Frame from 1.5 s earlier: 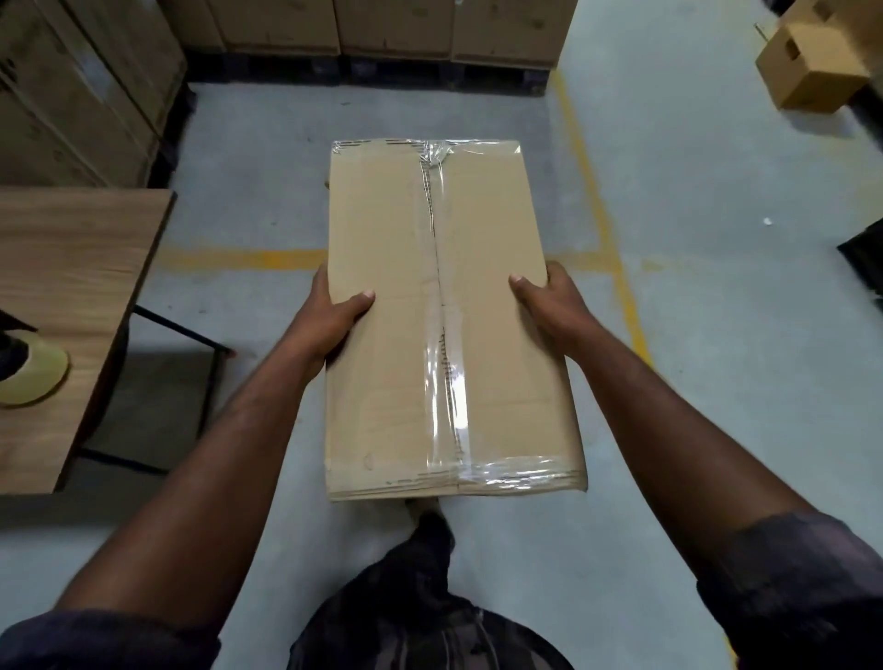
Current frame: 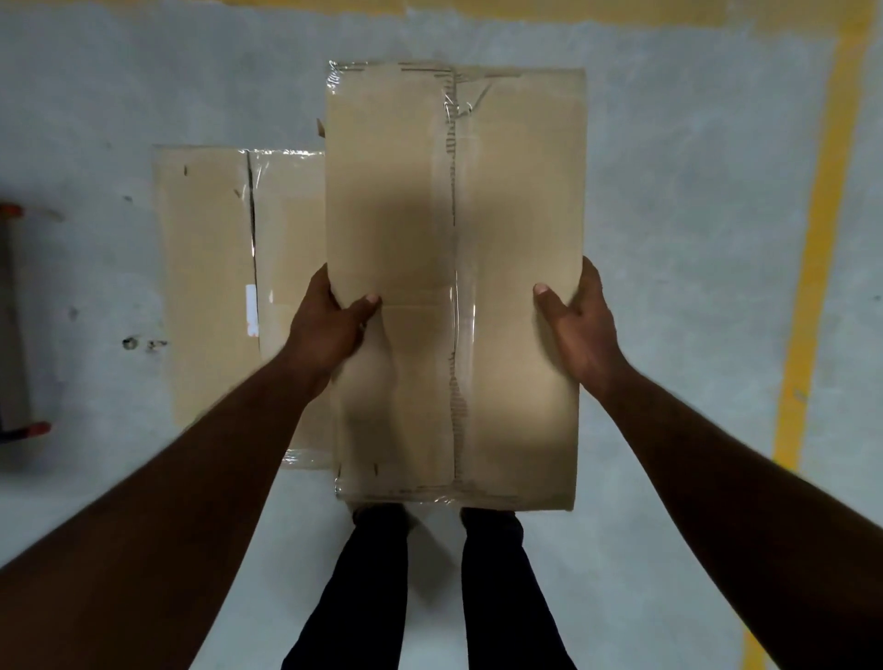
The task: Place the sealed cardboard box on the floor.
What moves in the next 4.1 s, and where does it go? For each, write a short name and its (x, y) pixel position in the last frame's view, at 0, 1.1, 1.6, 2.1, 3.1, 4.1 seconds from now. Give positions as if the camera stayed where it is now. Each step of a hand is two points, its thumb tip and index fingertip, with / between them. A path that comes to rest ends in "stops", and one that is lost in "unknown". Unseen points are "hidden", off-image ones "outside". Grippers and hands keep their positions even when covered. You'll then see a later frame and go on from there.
taped cardboard box: (454, 287) (447, 293) (444, 306) (444, 306) (444, 306) hidden
left hand: (375, 299)/(358, 274) (375, 330)/(339, 283) (381, 365)/(347, 313) outside/(152, 607) unknown
right hand: (542, 285)/(570, 256) (505, 306)/(535, 284) (490, 329)/(521, 310) outside/(428, 570) unknown

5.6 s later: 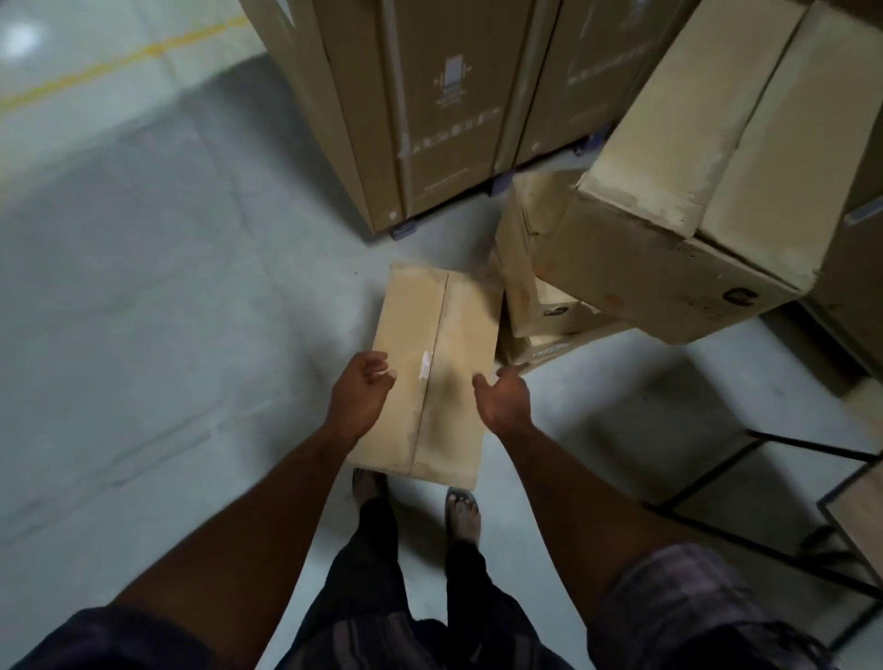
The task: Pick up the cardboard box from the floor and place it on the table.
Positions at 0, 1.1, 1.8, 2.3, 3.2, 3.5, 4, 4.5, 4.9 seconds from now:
cardboard box with torn white label: (429, 373) (435, 361) (424, 380) (417, 416) (432, 636) outside outside outside outside
left hand: (392, 371)/(387, 356) (393, 356)/(379, 350) (374, 371)/(359, 356) (355, 395)/(337, 377) (330, 567)/(332, 513) outside/(457, 603) outside outside outside
right hand: (475, 371)/(497, 372) (456, 369)/(480, 362) (452, 377)/(479, 370) (456, 405)/(489, 393) (503, 647)/(543, 611) outside outside outside outside

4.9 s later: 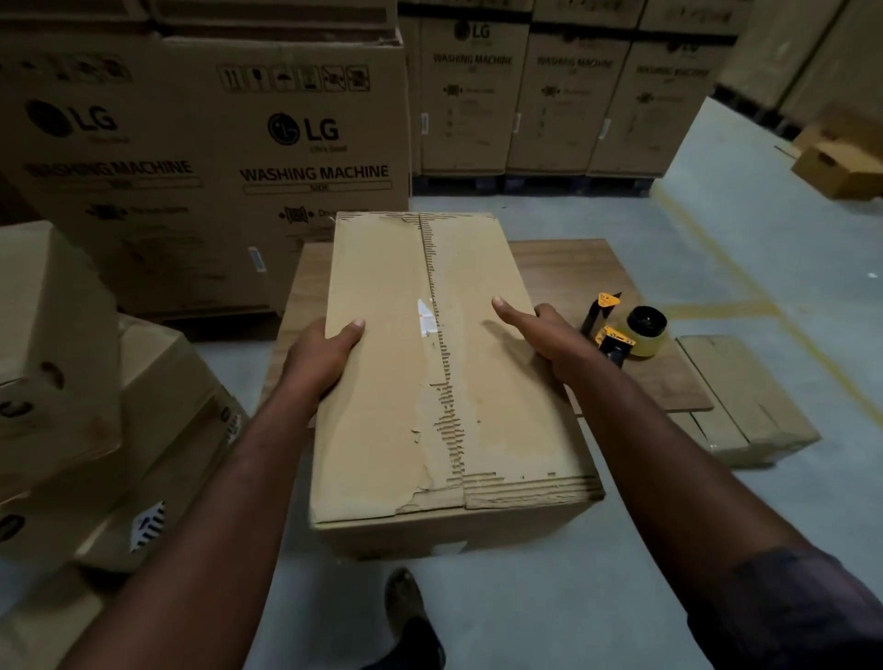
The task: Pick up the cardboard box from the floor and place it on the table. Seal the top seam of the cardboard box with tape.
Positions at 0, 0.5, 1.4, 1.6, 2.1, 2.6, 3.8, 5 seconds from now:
cardboard box with torn white label: (444, 359) (457, 301) (458, 285) (461, 278) (425, 275) (417, 266) (442, 270) (455, 259)
left hand: (359, 318)/(353, 319) (394, 261)/(383, 264) (414, 255)/(391, 250) (453, 310)/(427, 292) (370, 277)/(372, 266) (494, 322)/(452, 275) (351, 258)/(353, 265) (504, 252)/(509, 259)
right hand: (497, 294)/(522, 305) (503, 268)/(508, 267) (501, 255)/(509, 227) (508, 277)/(501, 254) (446, 283)/(458, 271) (462, 248)/(468, 227) (530, 254)/(570, 244) (567, 264)/(596, 249)

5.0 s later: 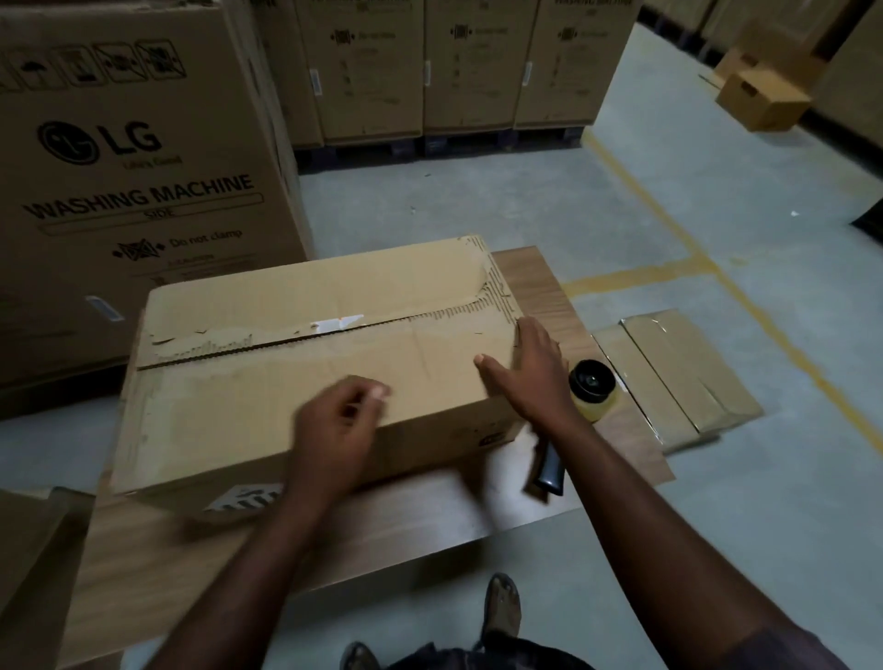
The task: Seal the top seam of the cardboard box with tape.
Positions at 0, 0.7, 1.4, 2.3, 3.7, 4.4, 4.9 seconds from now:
cardboard box with torn white label: (324, 362) (344, 362) stops
orange and black tape dispenser: (579, 401) (572, 395) (599, 380) (429, 182) (160, 316) (172, 319) (252, 306)
left hand: (376, 391)/(387, 394) (563, 417)/(549, 411) (600, 389)/(591, 392) (334, 221)/(360, 224) (120, 368)/(136, 381) (141, 375)/(135, 357) (131, 360)/(136, 350)
right hand: (480, 355)/(518, 318) (561, 416)/(559, 430) (587, 396)/(581, 399) (423, 227)/(440, 255) (193, 341)/(246, 313) (213, 346)/(253, 314) (286, 334)/(319, 297)

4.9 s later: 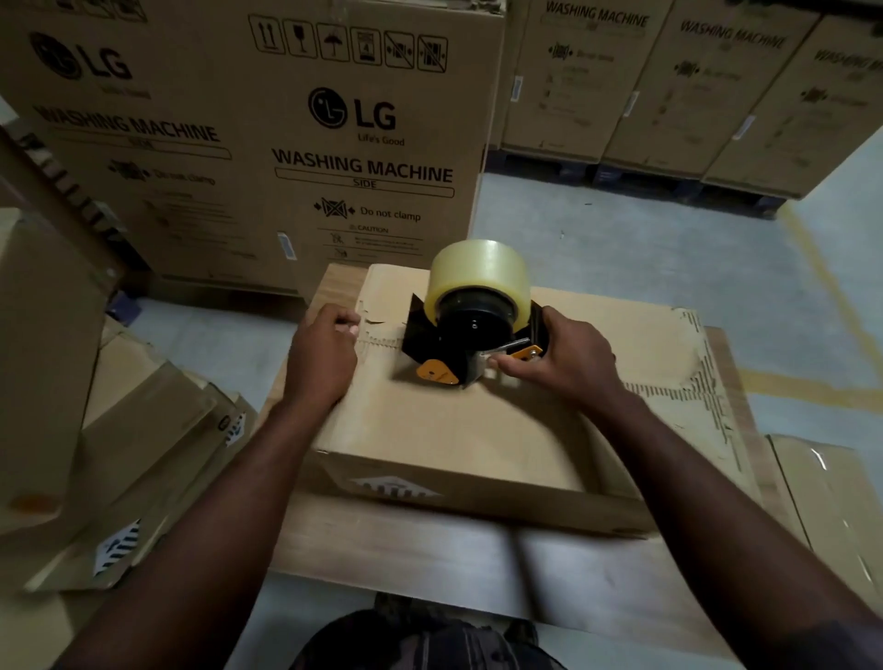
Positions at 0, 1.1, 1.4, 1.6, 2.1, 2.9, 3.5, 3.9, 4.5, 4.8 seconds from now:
orange and black tape dispenser: (475, 321) (565, 335) (577, 339) (621, 348) (642, 346) (720, 359) (790, 368) (800, 374) (808, 386) (816, 389)
left hand: (349, 328)/(355, 320) (521, 406)/(516, 381) (519, 403)/(517, 372) (516, 399)/(509, 353) (597, 414)/(585, 392) (658, 417)/(635, 392) (661, 420)/(646, 374) (741, 448)/(711, 394) (741, 451)/(707, 376) (771, 467)/(734, 397)
right hand: (493, 357)/(529, 330) (588, 370)/(619, 344) (605, 376)/(635, 351) (651, 383)/(675, 352) (664, 384)/(694, 364) (730, 404)/(735, 371) (793, 414)/(807, 384) (820, 420)/(803, 378) (813, 434)/(824, 405) (832, 438)/(815, 402)

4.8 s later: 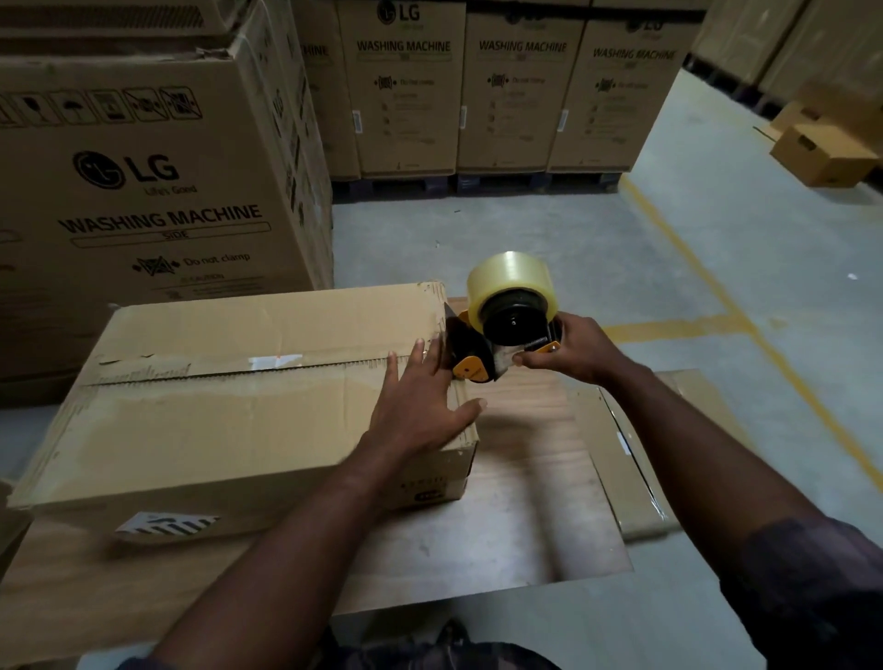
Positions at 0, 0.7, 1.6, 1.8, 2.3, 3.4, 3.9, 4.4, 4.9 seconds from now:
orange and black tape dispenser: (505, 322) (501, 332) (518, 354) (528, 391) (520, 414) stops
left hand: (481, 398)/(460, 346) (473, 399)/(455, 337) (473, 396)/(448, 339) (473, 396)/(447, 340) (472, 396)/(448, 340) (457, 391)/(450, 341) (372, 393)/(377, 353) (267, 408)/(275, 361) (107, 410)/(125, 369)
right hand: (517, 359)/(524, 333) (518, 369)/(525, 342) (517, 377)/(538, 404) (516, 391)/(520, 422) (513, 414)/(505, 434) (437, 341)/(435, 356) (444, 350)/(447, 364) (248, 387)/(276, 361) (280, 380)/(326, 350)

